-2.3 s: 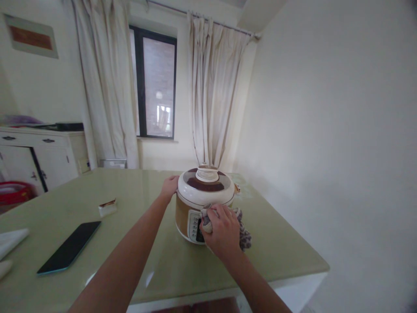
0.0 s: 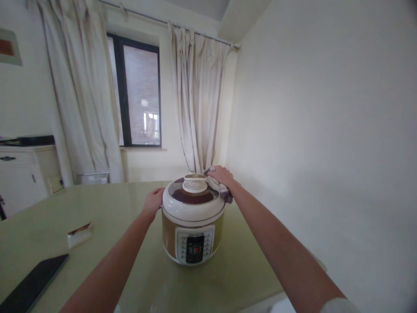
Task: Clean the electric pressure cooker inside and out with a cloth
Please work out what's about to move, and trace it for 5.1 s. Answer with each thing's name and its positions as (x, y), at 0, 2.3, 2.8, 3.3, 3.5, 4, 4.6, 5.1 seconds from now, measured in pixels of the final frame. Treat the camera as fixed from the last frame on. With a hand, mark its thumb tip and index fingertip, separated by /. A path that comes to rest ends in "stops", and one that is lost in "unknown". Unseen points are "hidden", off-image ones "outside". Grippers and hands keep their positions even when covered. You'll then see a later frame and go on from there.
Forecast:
grey and cream patterned cloth: (219, 184) (173, 204) (175, 201) (172, 203) (173, 200) (180, 193) (173, 186) (175, 203)
right hand: (207, 173)/(212, 172) (155, 188)/(159, 183) (153, 187)/(160, 182) (151, 182)/(160, 175) (150, 173)/(162, 170) (187, 165)/(190, 174) (185, 168)/(188, 170) (180, 175)/(185, 176)

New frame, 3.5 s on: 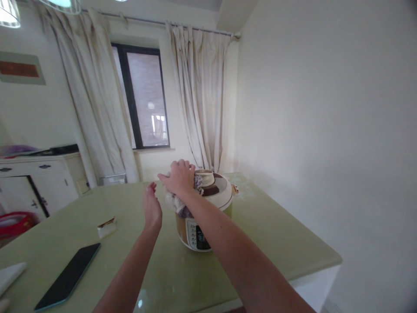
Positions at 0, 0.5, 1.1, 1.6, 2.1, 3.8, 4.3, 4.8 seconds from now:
grey and cream patterned cloth: (182, 195) (189, 188) (182, 182) (184, 197) (178, 185) hidden (208, 228) (142, 106)
left hand: (153, 186)/(157, 181) (188, 182)/(184, 174) (188, 173)/(189, 174) (184, 188)/(183, 187) (184, 174)/(184, 176) unknown
right hand: (159, 172)/(171, 168) (193, 162)/(196, 170) (192, 165)/(195, 166) (187, 171)/(192, 172) (189, 171)/(193, 172) (189, 174)/(191, 176) stops

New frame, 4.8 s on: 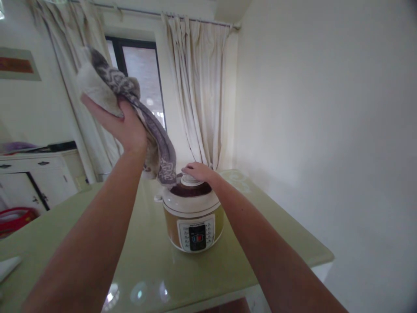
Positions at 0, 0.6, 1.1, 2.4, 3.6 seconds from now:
grey and cream patterned cloth: (127, 100) (166, 184) (171, 208) (180, 196) (200, 226)
left hand: (125, 106)/(98, 96) (176, 174)/(173, 171) (176, 212)/(167, 201) (184, 193)/(179, 181) (205, 228)/(210, 222)

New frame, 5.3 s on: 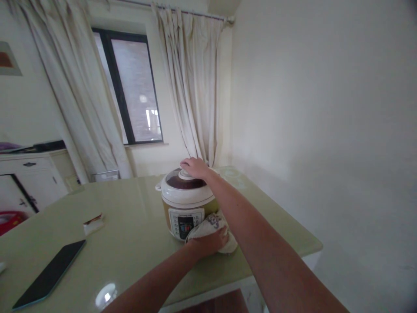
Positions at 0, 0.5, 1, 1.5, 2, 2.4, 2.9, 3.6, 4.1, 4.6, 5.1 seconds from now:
grey and cream patterned cloth: (214, 231) (182, 225) (193, 220) (204, 225) (189, 222) (195, 220) (202, 227) (199, 226) (174, 183) (184, 194) (175, 173)
left hand: (222, 238)/(226, 239) (182, 227)/(187, 220) (212, 220)/(220, 214) (205, 227)/(213, 222) (191, 222)/(193, 212) (218, 218)/(221, 213) (206, 232)/(216, 225) (203, 226)/(208, 220) (176, 174)/(175, 168) (183, 185)/(183, 175) (173, 168)/(175, 159)

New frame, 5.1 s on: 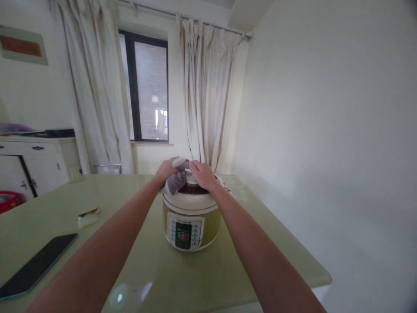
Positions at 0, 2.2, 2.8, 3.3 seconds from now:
grey and cream patterned cloth: (177, 176) hidden (192, 229) (191, 227)

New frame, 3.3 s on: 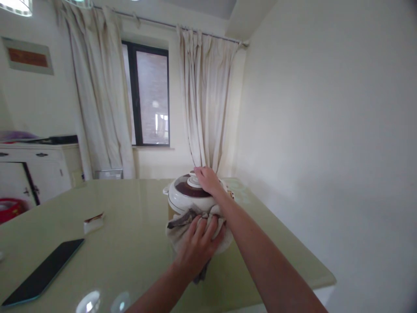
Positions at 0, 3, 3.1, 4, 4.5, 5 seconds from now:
grey and cream patterned cloth: (197, 230) hidden (186, 186) (222, 185) (219, 180) (222, 181)
right hand: (195, 167)/(193, 173) (199, 163)/(195, 170) (201, 162)/(197, 166) (219, 185)/(221, 174) (213, 178)/(217, 174) (219, 178)/(225, 176)

